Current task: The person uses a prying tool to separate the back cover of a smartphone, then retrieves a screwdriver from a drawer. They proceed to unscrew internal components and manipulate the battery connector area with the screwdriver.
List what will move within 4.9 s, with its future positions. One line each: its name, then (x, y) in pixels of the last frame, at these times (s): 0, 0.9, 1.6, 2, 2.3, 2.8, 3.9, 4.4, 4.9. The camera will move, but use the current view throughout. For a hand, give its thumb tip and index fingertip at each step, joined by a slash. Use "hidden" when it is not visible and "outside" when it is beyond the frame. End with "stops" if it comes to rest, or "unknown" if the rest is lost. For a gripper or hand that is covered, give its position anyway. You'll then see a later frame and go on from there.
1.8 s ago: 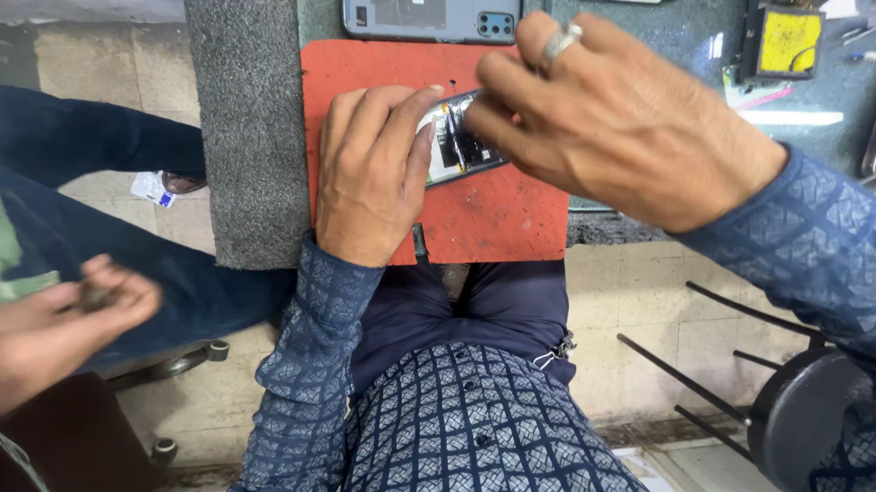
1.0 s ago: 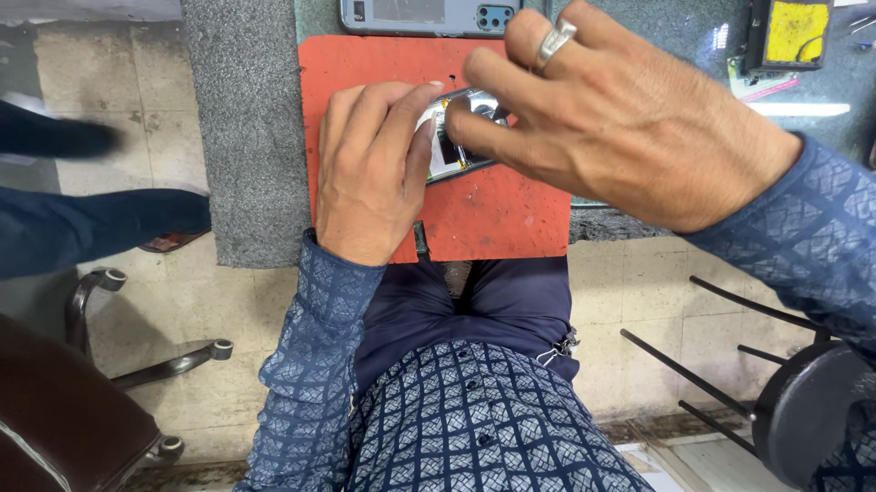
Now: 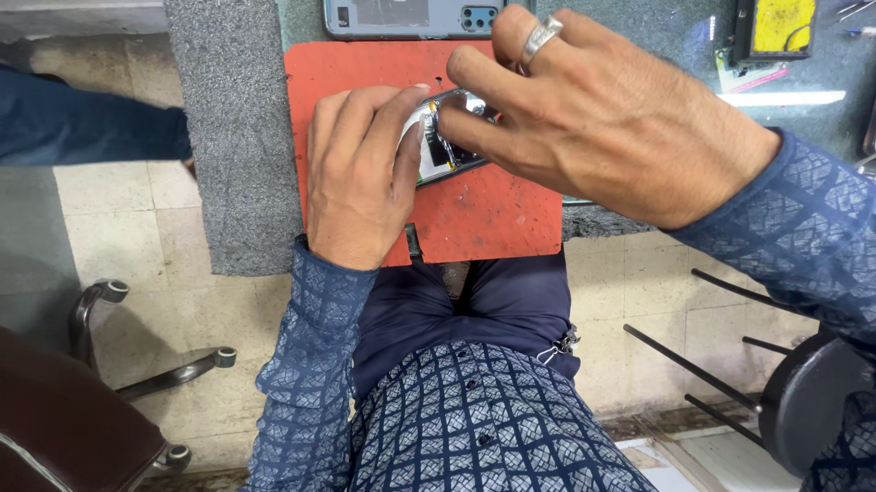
precision screwdriver with red cap: hidden hidden (572, 105) (538, 133) (543, 148) (562, 169) hidden hidden hidden
right hand: (507, 127)/(481, 98) (501, 126)/(476, 95) (546, 130)/(525, 101) (542, 134)/(539, 127) (552, 147)/(546, 144) (571, 180)/(552, 169) (544, 165)/(492, 128) (546, 165)/(489, 125) (539, 166)/(485, 125)

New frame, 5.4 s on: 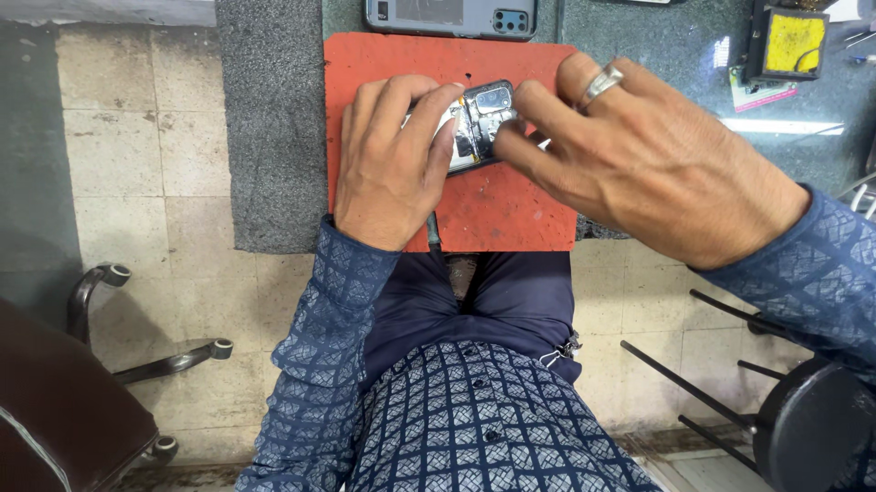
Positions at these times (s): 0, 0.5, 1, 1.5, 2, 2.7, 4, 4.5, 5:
precision screwdriver with red cap: (542, 138) (544, 136) (558, 129) (549, 133) (539, 138) hidden (519, 137) hidden hidden
right hand: (562, 166)/(515, 118) (561, 166)/(517, 116) (575, 159)/(532, 114) (587, 170)/(543, 136) (551, 174)/(506, 147) (529, 148)/(489, 122) (548, 163)/(491, 124) (543, 170)/(488, 128) (565, 154)/(524, 125)

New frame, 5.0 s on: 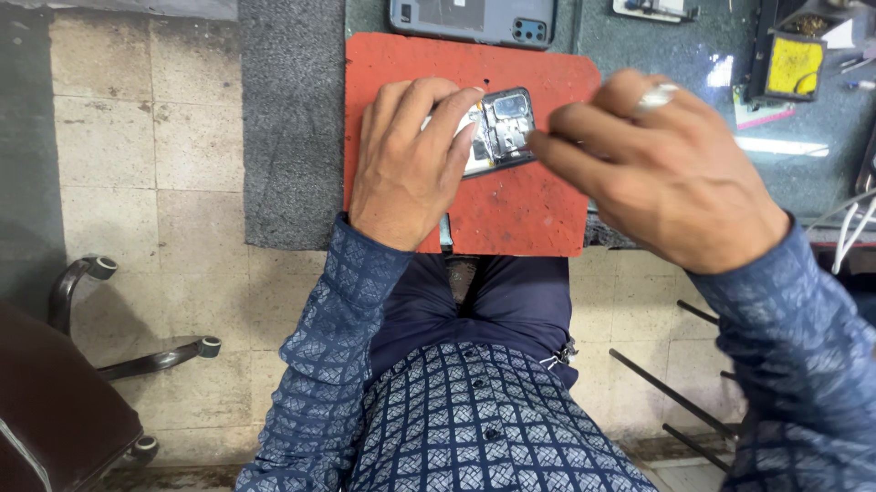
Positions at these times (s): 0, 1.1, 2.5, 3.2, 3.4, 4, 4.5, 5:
precision screwdriver with red cap: hidden (557, 152) (596, 132) (611, 129) (620, 108) (573, 85) (567, 82) (551, 86)
left hand: (473, 129)/(477, 91) (483, 131)/(484, 113) (447, 102)/(388, 31) (483, 215)/(492, 120) (502, 189)/(503, 98) (513, 188)/(493, 105) (511, 189)/(492, 105) (527, 152)/(512, 85)
right hand: (585, 161)/(547, 131) (551, 152)/(549, 133) (604, 143)/(603, 116) (609, 134)/(671, 99) (620, 115)/(679, 72) (576, 93)/(598, 38) (538, 89)/(561, 42) (556, 71)/(549, 24)

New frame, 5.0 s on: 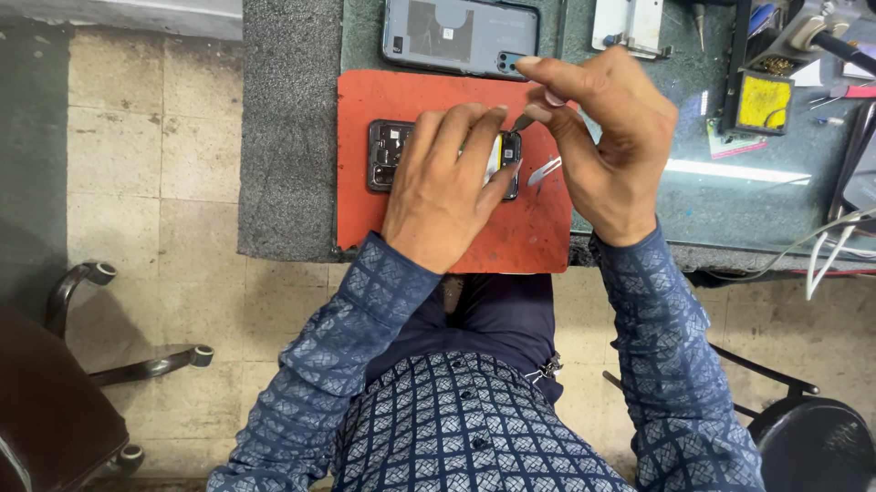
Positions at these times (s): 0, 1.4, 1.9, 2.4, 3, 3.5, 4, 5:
precision screwdriver with red cap: (534, 112) (537, 114) (528, 104) (583, 100) (580, 105) (554, 128) (539, 142) (544, 127)
left hand: (514, 173)/(500, 111) (511, 167)/(501, 92) (511, 169)/(498, 88) (510, 161)/(501, 138) (490, 146)/(503, 126) (493, 136)/(497, 109) (488, 140)/(498, 106) (477, 144)/(497, 107)
right hand: (539, 99)/(531, 56) (548, 99)/(543, 56) (545, 102)/(546, 43) (570, 107)/(635, 45) (565, 113)/(624, 53) (541, 137)/(577, 80) (516, 155)/(546, 104) (534, 140)/(533, 96)

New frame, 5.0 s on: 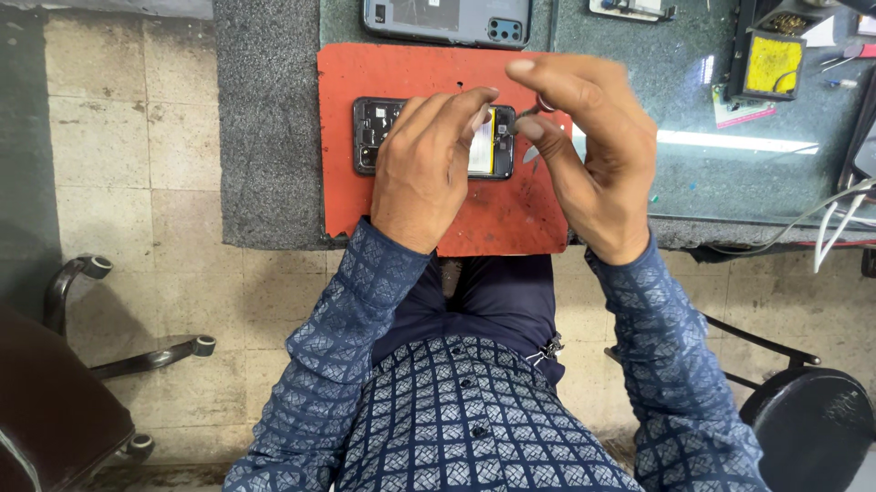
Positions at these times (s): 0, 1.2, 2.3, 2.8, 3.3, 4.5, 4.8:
precision screwdriver with red cap: (538, 108) (530, 118) (586, 96) (593, 103) (585, 107) (562, 115) (545, 112)
left hand: (469, 127)/(488, 87) (468, 131)/(493, 84) (490, 118)/(493, 86) (515, 147)/(503, 129) (494, 136)/(510, 115) (493, 126)/(508, 92) (485, 123)/(503, 85)
right hand: (528, 121)/(526, 74) (528, 128)/(524, 79) (570, 102)/(651, 46) (575, 102)/(662, 55) (561, 110)/(647, 58) (533, 118)/(577, 76) (540, 123)/(545, 74)

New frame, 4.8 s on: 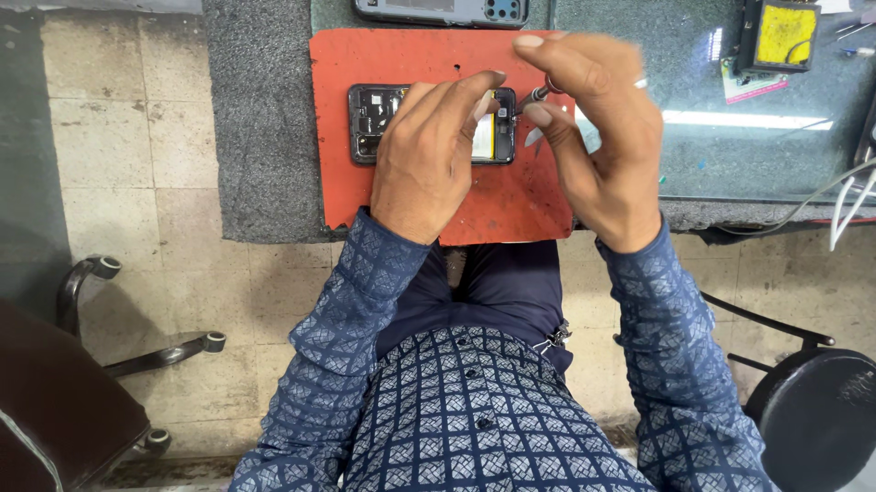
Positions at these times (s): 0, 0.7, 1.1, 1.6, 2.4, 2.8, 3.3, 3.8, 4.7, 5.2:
precision screwdriver with red cap: (538, 94) (547, 92) (550, 87) (562, 90) (603, 84) (584, 91) (571, 105) (557, 110) stops
left hand: (479, 109)/(496, 69) (485, 106)/(497, 71) (484, 107)/(500, 71) (488, 107)/(500, 73) (505, 125)/(503, 113) (506, 127)/(515, 107) (504, 117)/(512, 92) (500, 115)/(510, 86) (488, 118)/(507, 87) (493, 118)/(508, 86)
right hand: (533, 107)/(536, 54) (566, 87)/(557, 37) (562, 91)/(565, 34) (547, 93)/(592, 29) (573, 90)/(667, 27) (559, 95)/(641, 36) (559, 110)/(617, 48) (538, 113)/(579, 60) (582, 108)/(573, 57) (561, 116)/(566, 55)

